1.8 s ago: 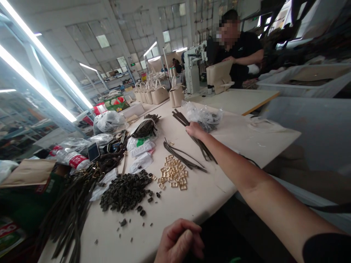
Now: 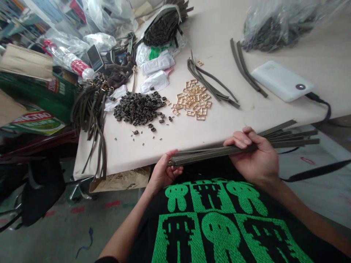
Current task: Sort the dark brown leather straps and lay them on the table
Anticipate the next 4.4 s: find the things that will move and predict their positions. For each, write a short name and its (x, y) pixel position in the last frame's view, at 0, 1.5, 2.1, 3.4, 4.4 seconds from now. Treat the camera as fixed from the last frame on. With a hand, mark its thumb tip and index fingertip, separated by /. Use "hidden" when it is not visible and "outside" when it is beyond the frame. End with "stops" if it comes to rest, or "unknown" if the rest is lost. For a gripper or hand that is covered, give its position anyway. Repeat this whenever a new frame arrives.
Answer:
bundle of dark brown leather straps: (244, 148) (201, 152) (215, 158) (223, 154) (225, 159)
left hand: (168, 155)/(176, 153) (180, 135)/(178, 139) (222, 152)/(220, 152) (198, 148)/(194, 143) (196, 154)/(196, 159)
right hand: (247, 132)/(253, 133) (222, 167)/(204, 173) (216, 184)/(207, 187) (211, 160)/(205, 156) (214, 164)/(211, 167)

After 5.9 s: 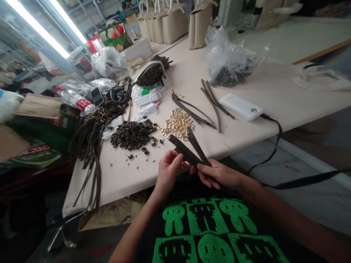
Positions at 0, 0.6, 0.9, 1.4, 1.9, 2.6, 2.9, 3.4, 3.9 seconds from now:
bundle of dark brown leather straps: (203, 165) (204, 165) (207, 163) (206, 163) (206, 165) (206, 170) (207, 170) (204, 171) (198, 175)
left hand: (182, 154)/(180, 160) (183, 158)/(181, 166) (185, 160)/(183, 167) (185, 158)/(183, 165) (188, 161)/(186, 167) (188, 162)/(188, 169) (189, 166)/(191, 167) (190, 170)/(191, 171) (186, 175)/(188, 178)
right hand: (195, 165)/(192, 175) (196, 166)/(194, 170) (198, 167)/(196, 167) (198, 166)/(195, 167) (199, 171)/(196, 173) (198, 178)/(191, 177) (199, 177)/(195, 178) (196, 178)/(200, 183) (195, 180)/(193, 184)

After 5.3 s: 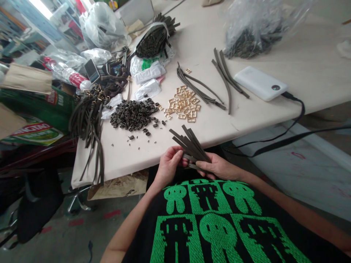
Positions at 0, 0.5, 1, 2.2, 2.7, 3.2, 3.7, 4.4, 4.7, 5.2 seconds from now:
bundle of dark brown leather straps: (201, 157) (204, 158) (201, 162) (212, 149) (213, 152) (209, 154) (209, 150) (255, 137) (260, 130) (241, 139)
single dark brown leather strap: hidden hidden hidden hidden hidden hidden hidden (174, 49) (212, 78) (212, 78)
left hand: (185, 151)/(184, 150) (191, 154)/(189, 156) (181, 148)/(181, 151) (178, 148)/(183, 148) (195, 155)/(195, 151) (192, 154)/(193, 148) (197, 152)/(200, 152) (187, 12)/(192, 13) (225, 76)/(221, 63) (225, 124)/(219, 127)
right hand: (195, 164)/(190, 165) (197, 166)/(189, 165) (196, 169)/(190, 171) (202, 154)/(199, 158) (203, 154)/(196, 154) (201, 157)/(198, 159) (198, 154)/(195, 154) (244, 131)/(235, 135) (250, 123)/(238, 128) (233, 133)/(220, 144)

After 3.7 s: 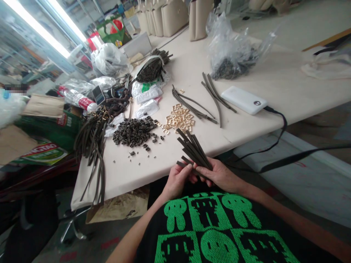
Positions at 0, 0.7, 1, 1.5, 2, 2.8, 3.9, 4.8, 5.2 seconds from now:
bundle of dark brown leather straps: (205, 163) (246, 148) (247, 142) (232, 151) (220, 165) (212, 175) (208, 177) (206, 176) (204, 176)
single dark brown leather strap: hidden (167, 79) (202, 97) stops
left hand: (193, 165)/(196, 165) (172, 63)/(176, 61) (210, 98)/(206, 88) (214, 138)/(212, 141) (203, 154)/(205, 156) (190, 162)/(189, 165) (193, 166)/(192, 171) (195, 175)/(192, 174) (196, 175)/(194, 177)
right hand: (194, 167)/(192, 167) (234, 144)/(228, 147) (236, 137)/(228, 141) (223, 146)/(214, 157) (212, 164)/(212, 175) (207, 176)/(214, 190) (202, 180)/(203, 186) (200, 181)/(193, 178) (199, 181)/(198, 184)

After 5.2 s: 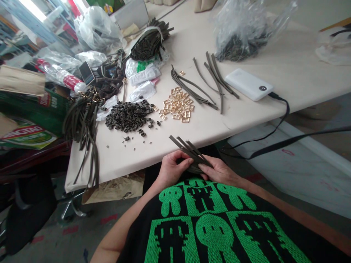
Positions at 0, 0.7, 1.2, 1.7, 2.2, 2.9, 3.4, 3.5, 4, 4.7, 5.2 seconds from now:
bundle of dark brown leather straps: (201, 161) (205, 159) (204, 159) (202, 161) (208, 158) (207, 159) (208, 160) (205, 161) (203, 162) (203, 159) (200, 159)
left hand: (193, 160)/(190, 162) (193, 161)/(193, 160) (195, 160)/(196, 158) (192, 158)/(191, 160) (193, 156)/(191, 156) (186, 155)/(186, 158) (179, 152)/(182, 156) (182, 151)/(184, 155) (185, 152)/(185, 158) (188, 162)/(184, 163) (190, 160)/(190, 164)
right hand: (196, 165)/(193, 169) (197, 164)/(191, 160) (198, 163)/(190, 157) (196, 164)/(189, 158) (199, 161)/(194, 154) (200, 160)/(194, 155) (198, 161)/(195, 162) (196, 165)/(193, 166) (194, 165)/(192, 166) (195, 161)/(194, 162) (193, 161)/(195, 165)

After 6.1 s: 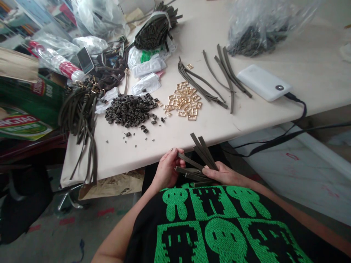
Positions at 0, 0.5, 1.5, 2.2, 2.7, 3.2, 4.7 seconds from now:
left hand: (179, 147)/(181, 152) (182, 149)/(179, 148) (194, 150)/(189, 151) (195, 160)/(195, 163) (198, 161)/(196, 160) (196, 163)/(200, 166) (193, 151)/(189, 158)
right hand: (201, 169)/(212, 179) (198, 172)/(210, 180) (202, 164)/(198, 166) (202, 158)/(197, 160) (203, 158)/(199, 161) (200, 164)/(197, 164) (200, 169)/(202, 177)

